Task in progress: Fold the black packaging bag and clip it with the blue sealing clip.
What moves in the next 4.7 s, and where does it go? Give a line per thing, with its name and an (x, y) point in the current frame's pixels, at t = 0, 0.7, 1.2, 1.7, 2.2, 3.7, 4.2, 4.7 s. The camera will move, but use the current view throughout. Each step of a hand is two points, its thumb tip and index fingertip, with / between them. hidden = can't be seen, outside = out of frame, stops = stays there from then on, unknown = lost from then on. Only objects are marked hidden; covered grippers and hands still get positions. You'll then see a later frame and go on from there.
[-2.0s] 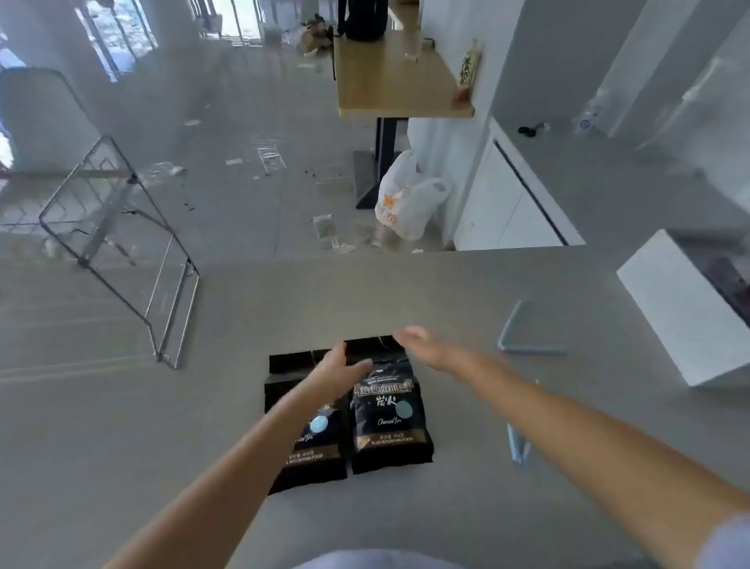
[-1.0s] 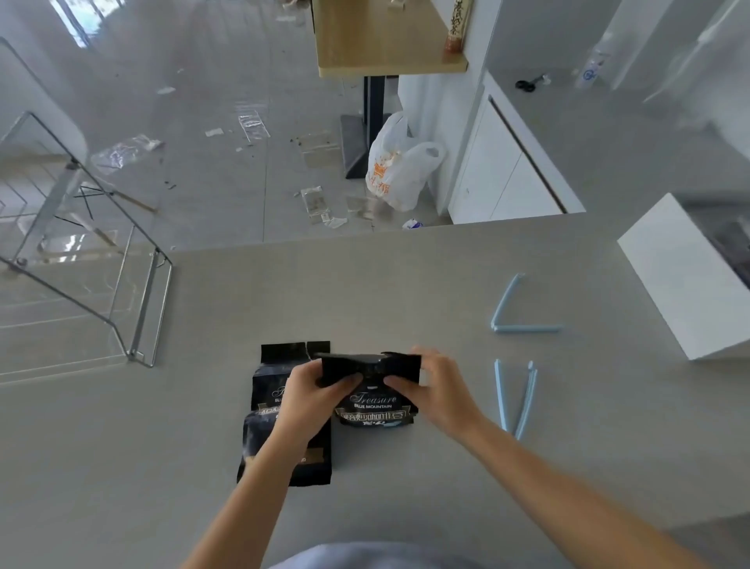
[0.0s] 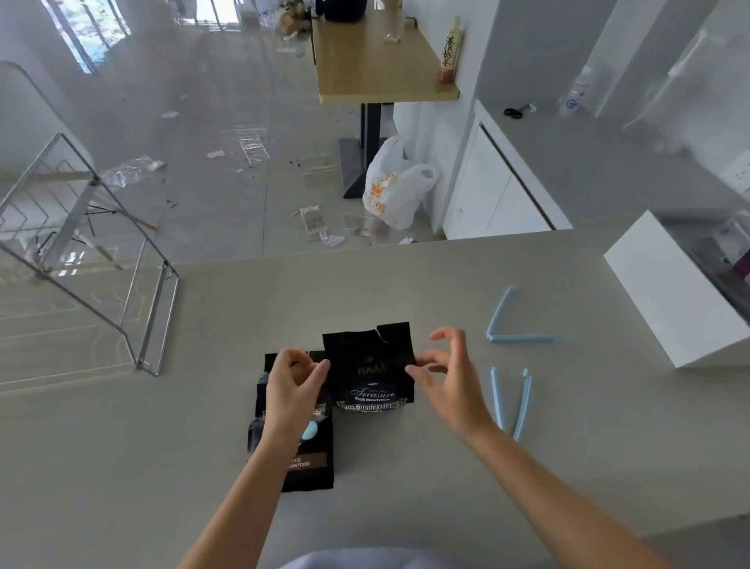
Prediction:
black coffee bag: (370, 375) (380, 401) (373, 401) (378, 415) (395, 434) (385, 410) (400, 404) (402, 404)
left hand: (326, 361)/(317, 365) (371, 389)/(372, 385) (371, 377)/(370, 373) (369, 377)/(360, 376) (393, 395)/(388, 391) (377, 376)/(374, 372) (385, 381)/(386, 366) (381, 378)/(385, 378)
right hand: (406, 368)/(425, 341) (401, 386)/(395, 377) (375, 381)/(386, 385) (384, 383)/(401, 382) (394, 391)/(397, 391) (393, 383)/(398, 379) (426, 381)/(439, 393) (494, 437)/(505, 427)

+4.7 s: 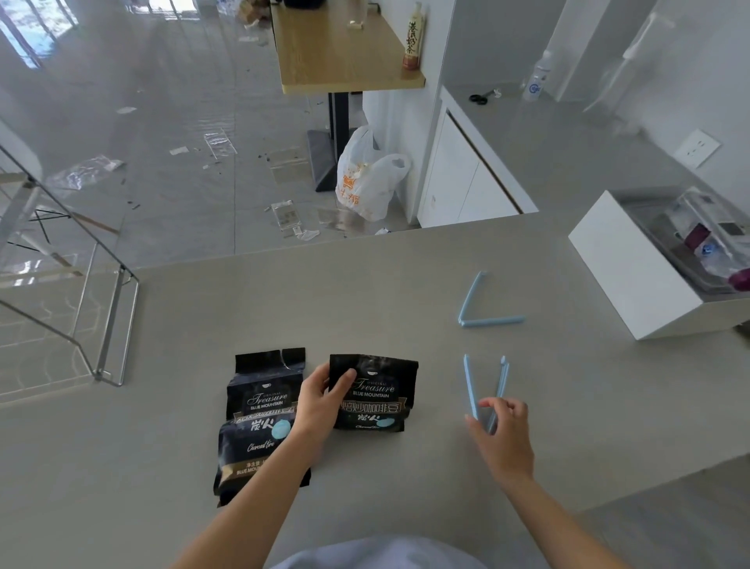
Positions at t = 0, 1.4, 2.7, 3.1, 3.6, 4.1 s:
black coffee bag: (374, 395) (370, 398) (359, 413) (360, 410) (348, 408) (348, 406)
blue sealing clip: (486, 393) (375, 354) (314, 381) (326, 363) (346, 372) (356, 368)
left hand: (352, 371)/(356, 370) (352, 372)/(354, 366) (344, 382)/(347, 376) (351, 380)/(354, 373) (323, 380)/(319, 369) (321, 379)/(316, 379)
right hand: (468, 419)/(478, 409) (421, 375)/(415, 361) (315, 412)/(310, 367) (322, 372)/(318, 358) (319, 375)/(314, 368) (317, 378)/(319, 370)

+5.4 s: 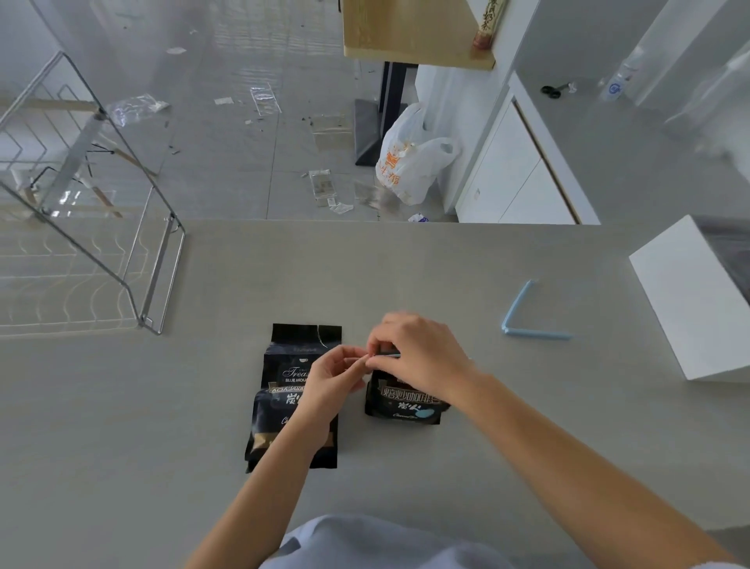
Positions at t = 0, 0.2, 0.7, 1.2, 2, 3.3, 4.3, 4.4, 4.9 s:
black coffee bag: (405, 397) (403, 397) (397, 401) (394, 405) (390, 405) (438, 406) (410, 406) stops
blue sealing clip: (389, 355) (426, 366) (429, 380) (423, 384) hidden (411, 384) (395, 426) (396, 425) (394, 413)
left hand: (372, 356)/(373, 358) (375, 359)/(381, 361) (374, 374)/(378, 374) (369, 373)/(377, 372) (373, 376)/(372, 392) (459, 393)/(453, 391) (449, 430)/(454, 424) (448, 430)/(453, 425) (450, 423)/(456, 406)
right hand: (363, 356)/(369, 350) (375, 366)/(385, 363) (378, 376)/(389, 379) (375, 376)/(385, 377) (377, 385)/(386, 386) (470, 381)/(460, 380) (463, 404)/(448, 397) (464, 406)/(451, 399) (455, 391)/(448, 388)

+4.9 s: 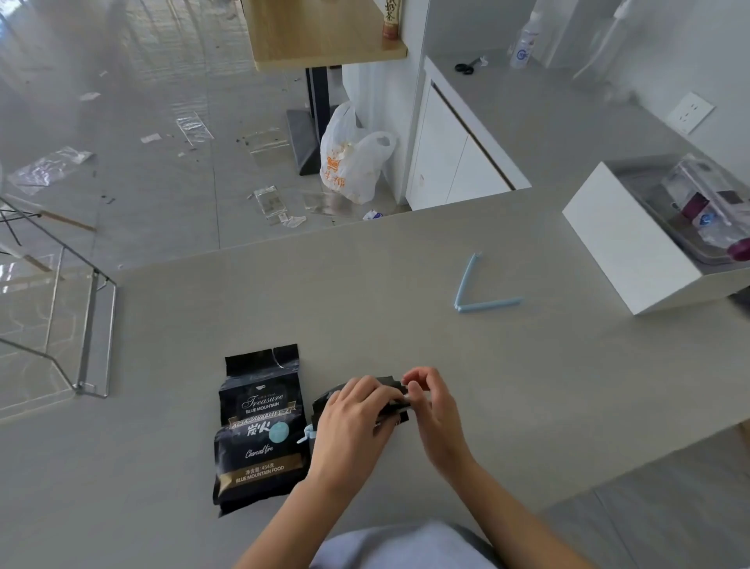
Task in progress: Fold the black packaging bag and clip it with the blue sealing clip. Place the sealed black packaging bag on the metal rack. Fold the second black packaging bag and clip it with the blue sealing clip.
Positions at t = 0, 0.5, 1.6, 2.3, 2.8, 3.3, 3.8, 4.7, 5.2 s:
black coffee bag: (363, 405) (358, 408) (352, 357) (134, 270) outside outside outside outside outside
blue sealing clip: (352, 419) (360, 434) (325, 335) outside outside outside outside outside hidden
left hand: (405, 415)/(408, 397) (393, 437)/(393, 432) (313, 399)/(300, 357) outside outside outside outside (180, 426)/(181, 396) (246, 406)/(251, 404)
right hand: (407, 382)/(403, 381) (410, 395)/(386, 388) (364, 362)/(371, 342) outside outside outside outside (274, 386)/(302, 367) (283, 395)/(282, 401)

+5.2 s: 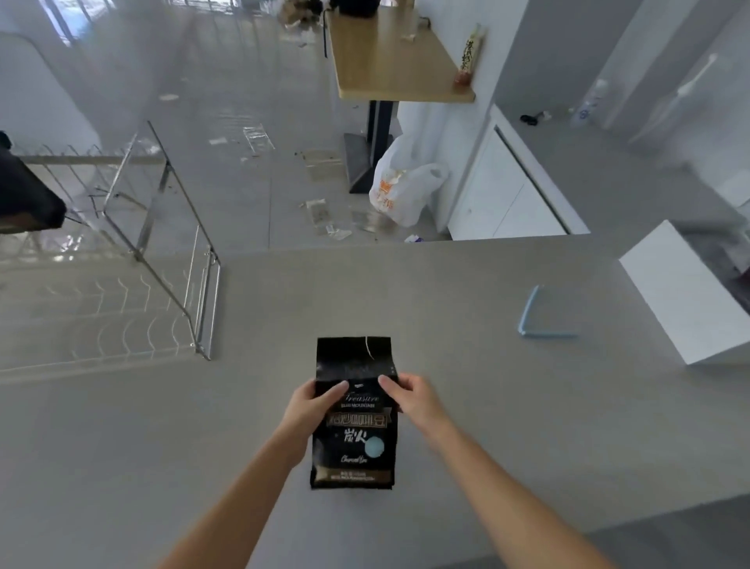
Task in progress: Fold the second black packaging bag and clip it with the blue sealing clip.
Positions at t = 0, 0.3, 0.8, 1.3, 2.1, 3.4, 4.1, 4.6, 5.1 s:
black coffee bag: (355, 415) (386, 360) (419, 362) (419, 359) (421, 380) (430, 372) (431, 380) (429, 381) (426, 390)
blue sealing clip: (534, 323) (534, 323) (534, 323) (534, 323) (534, 323) (480, 321) (436, 354) (423, 353) (416, 358)
left hand: (349, 384)/(346, 384) (372, 375)/(373, 372) (402, 352)/(402, 344) (386, 339)/(376, 320) (396, 374)/(400, 367) (410, 361)/(415, 359) (410, 368)/(416, 366) (408, 365)/(409, 362) (403, 376)/(411, 370)
right hand: (379, 380)/(374, 386) (409, 375)/(409, 383) (440, 364)/(441, 347) (436, 361)/(458, 311) (437, 365)/(439, 364) (490, 356)/(495, 357) (473, 362)/(467, 348) (457, 358)/(445, 338) (382, 371)/(389, 356)

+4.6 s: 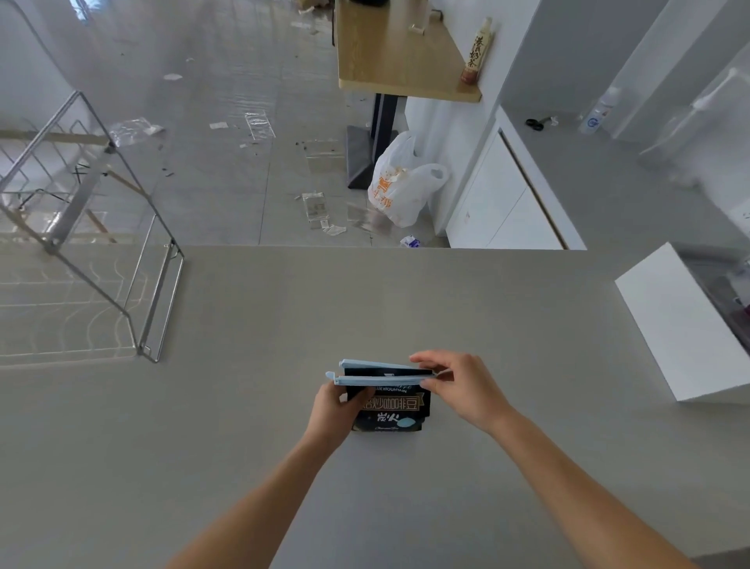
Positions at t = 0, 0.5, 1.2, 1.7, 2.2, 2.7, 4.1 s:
black coffee bag: (390, 405) (383, 417) (368, 412) (368, 420) (374, 414) (367, 435) (390, 454)
blue sealing clip: (384, 374) (370, 380) (374, 382) (381, 397) (382, 387) (384, 400) (402, 450)
left hand: (369, 385)/(371, 382) (361, 397)/(371, 392) (333, 375)/(343, 369) (344, 378)/(355, 393) (347, 368)/(348, 385) (350, 379)/(350, 392) (439, 454)/(444, 442)
right hand: (421, 383)/(410, 359) (335, 393)/(347, 375) (335, 383)/(351, 377) (341, 398)/(360, 390) (356, 379)/(357, 381) (351, 388)/(358, 393) (435, 419)/(421, 442)

